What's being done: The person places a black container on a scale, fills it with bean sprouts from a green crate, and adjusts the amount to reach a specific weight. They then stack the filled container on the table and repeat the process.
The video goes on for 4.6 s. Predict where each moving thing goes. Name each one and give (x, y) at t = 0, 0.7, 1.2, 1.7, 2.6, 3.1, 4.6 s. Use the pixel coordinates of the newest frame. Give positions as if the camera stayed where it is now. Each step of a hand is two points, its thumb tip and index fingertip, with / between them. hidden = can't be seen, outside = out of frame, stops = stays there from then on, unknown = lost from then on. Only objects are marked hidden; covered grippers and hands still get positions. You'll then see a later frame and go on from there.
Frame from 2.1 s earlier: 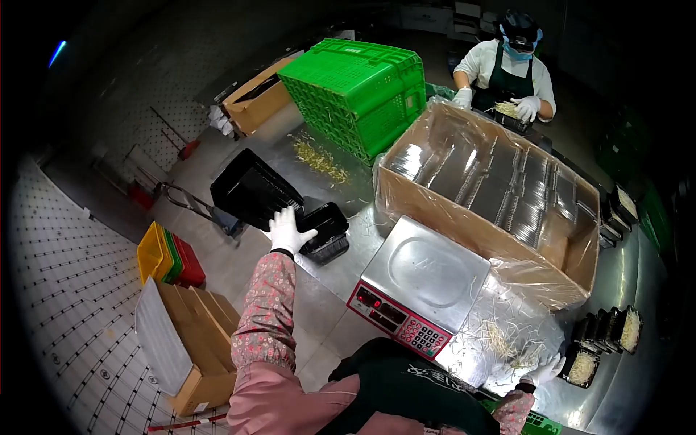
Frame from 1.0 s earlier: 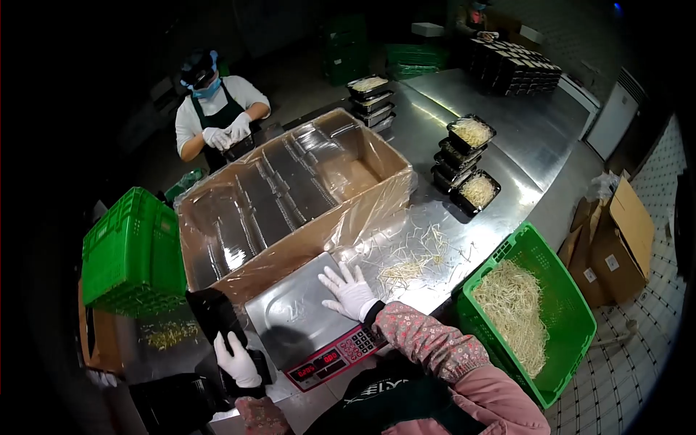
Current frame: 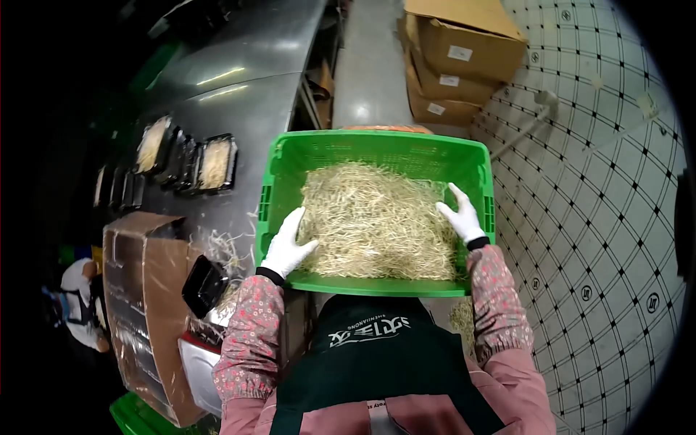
left hand: (316, 243)/(302, 207) (355, 260)/(369, 250) (335, 239)/(343, 223) (344, 220)/(341, 207) (333, 271)/(338, 225) (319, 266)/(318, 225) (336, 232)/(341, 209)
right hand: (438, 206)/(452, 184) (384, 274)/(373, 253) (370, 236)/(358, 227) (348, 212)/(355, 199) (364, 263)/(352, 227) (364, 265)/(352, 226) (404, 206)/(402, 195)

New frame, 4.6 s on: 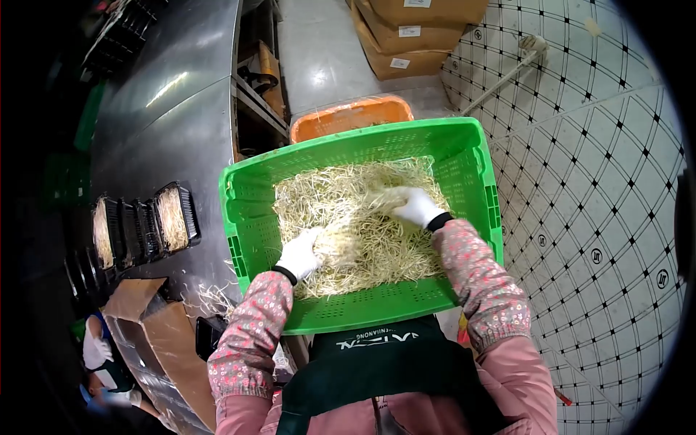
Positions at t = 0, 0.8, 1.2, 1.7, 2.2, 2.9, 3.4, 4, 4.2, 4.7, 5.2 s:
black plastic tray: (211, 336) (211, 336) (211, 336) (211, 336) (211, 336) (216, 323) (194, 408) (240, 411) stops
large handful of bean sprouts: hidden (337, 243) (343, 219) (338, 239) (356, 212) (373, 207) (208, 391) (233, 418) (238, 425) stops
heap of bean sprouts: (359, 226) (275, 305) stops
left hand: (323, 256)/(321, 228) (317, 258)/(315, 245) (332, 262)/(346, 241) (329, 252)/(333, 247) (226, 323)/(219, 308) (220, 352)/(220, 351) (205, 422)/(185, 428) (243, 428)/(229, 429) (242, 427)/(230, 427) (240, 427)/(227, 427) (251, 434)/outside
right hand: (392, 210)/(386, 195) (360, 261)/(346, 216) (349, 235)/(358, 192) (344, 269)/(346, 212) (361, 231)/(364, 188) (375, 216)/(370, 194) (219, 382)/(198, 377) (248, 420)/(234, 422) (250, 427)/(226, 427) (233, 406)/(218, 408) (198, 426)/(195, 423)

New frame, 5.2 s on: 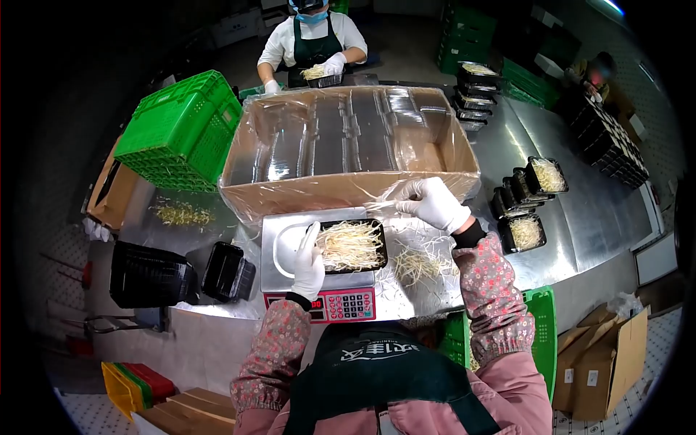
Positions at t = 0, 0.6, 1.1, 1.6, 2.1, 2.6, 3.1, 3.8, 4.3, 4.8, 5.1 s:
black plastic tray: (349, 246) (343, 246) (339, 248) (340, 243) (341, 233) stops
large handful of bean sprouts: (349, 246) (349, 252) (349, 251) (337, 245) (340, 234) stops
small bunch of loose bean sprouts: (416, 265) (416, 265) (416, 265) (416, 265) (416, 265) (445, 250) (438, 235) (450, 248) (449, 252) (451, 247) (440, 253)
left hand: (317, 252)/(317, 226) (354, 267)/(346, 224) (356, 259)/(346, 233) (342, 247)/(335, 226) (410, 281)/(409, 229) (407, 270)/(406, 262) (402, 252)/(374, 218) (421, 286)/(429, 261) (410, 263)/(409, 264) (412, 274)/(416, 261) (410, 303)/(411, 292)
right hand: (398, 209)/(398, 204) (351, 239)/(353, 220) (354, 220)/(357, 197) (337, 239)/(337, 232) (471, 239)/(490, 234) (443, 263)/(443, 259) (435, 225)/(451, 209) (438, 260)/(436, 238) (445, 266)/(444, 262) (438, 273)/(440, 249) (429, 271)/(431, 258)

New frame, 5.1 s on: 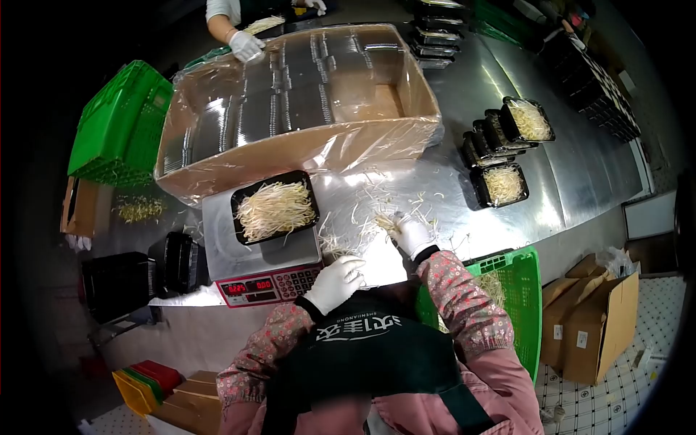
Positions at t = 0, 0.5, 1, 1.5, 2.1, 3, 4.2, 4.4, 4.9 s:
small bunch of loose bean sprouts: (387, 223) (372, 209) (244, 214) hidden hidden hidden hidden hidden hidden
heap of bean sprouts: (484, 294) (484, 294) (484, 294) (484, 294) (484, 294) (484, 294) (468, 334) stops
left hand: (362, 279)/(363, 265) (319, 306)/(322, 289) (226, 229)/(213, 209) (242, 220)/(238, 195) (261, 206)/(260, 187) (275, 211)/(271, 179) (471, 366)/(456, 357) (471, 360)/(454, 352) (477, 355)/(459, 345)
right hand: (388, 233)/(391, 219) (389, 215)/(392, 205) (266, 223)/(259, 189) (279, 216)/(265, 171) (283, 230)/(288, 226) (284, 274)/(291, 237) (490, 348)/(476, 354) (485, 345)/(472, 347) (480, 353)/(470, 348)

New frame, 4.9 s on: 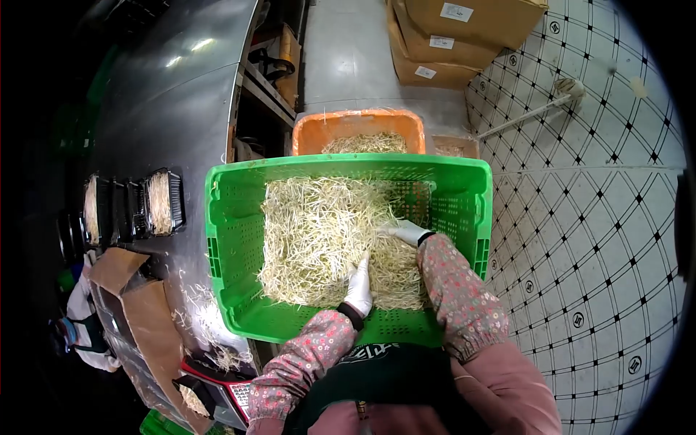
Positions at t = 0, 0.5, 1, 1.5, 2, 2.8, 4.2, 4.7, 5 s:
heap of bean sprouts: (339, 241) (338, 240) (345, 241) (344, 239) (342, 249) (348, 244) (347, 240) (318, 236) (318, 236)
left hand: (365, 253)/(357, 257) (359, 252)/(364, 254) (352, 247)/(374, 249) (291, 279)/(305, 270) (242, 287)/(249, 269) (314, 308)/(320, 287) (304, 296)/(311, 265) (264, 347)/(258, 336) (271, 369)/(266, 362)
right hand: (378, 230)/(379, 228) (377, 268)/(395, 237) (378, 277)/(382, 234) (365, 220)/(402, 191) (348, 230)/(356, 196) (363, 299)/(354, 279) (334, 262)/(321, 221) (310, 265)/(321, 244) (320, 284)/(319, 263)

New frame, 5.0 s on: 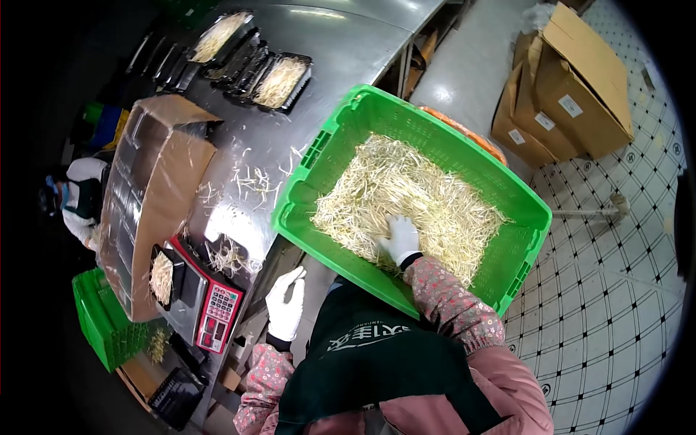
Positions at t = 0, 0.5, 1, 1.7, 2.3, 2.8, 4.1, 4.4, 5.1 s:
small handful of bean sprouts: (394, 220) (402, 217) (220, 199) (151, 280) (162, 202) (211, 199) (221, 212) stops
left hand: (300, 282)/(300, 272) (260, 330)/(258, 318) (166, 338)/(159, 330) (158, 289)/(151, 280) (152, 342)/(145, 339) (154, 349)/(146, 347) (167, 275)/(151, 263) (176, 271)/(161, 257) (152, 334)/(150, 329)
right hand: (377, 236)/(387, 218) (403, 226)/(412, 222) (233, 196)/(231, 174) (163, 272)/(152, 271) (178, 193)/(180, 189) (226, 200)/(224, 190) (153, 285)/(144, 260) (145, 286)/(141, 261) (124, 173)/(129, 163)

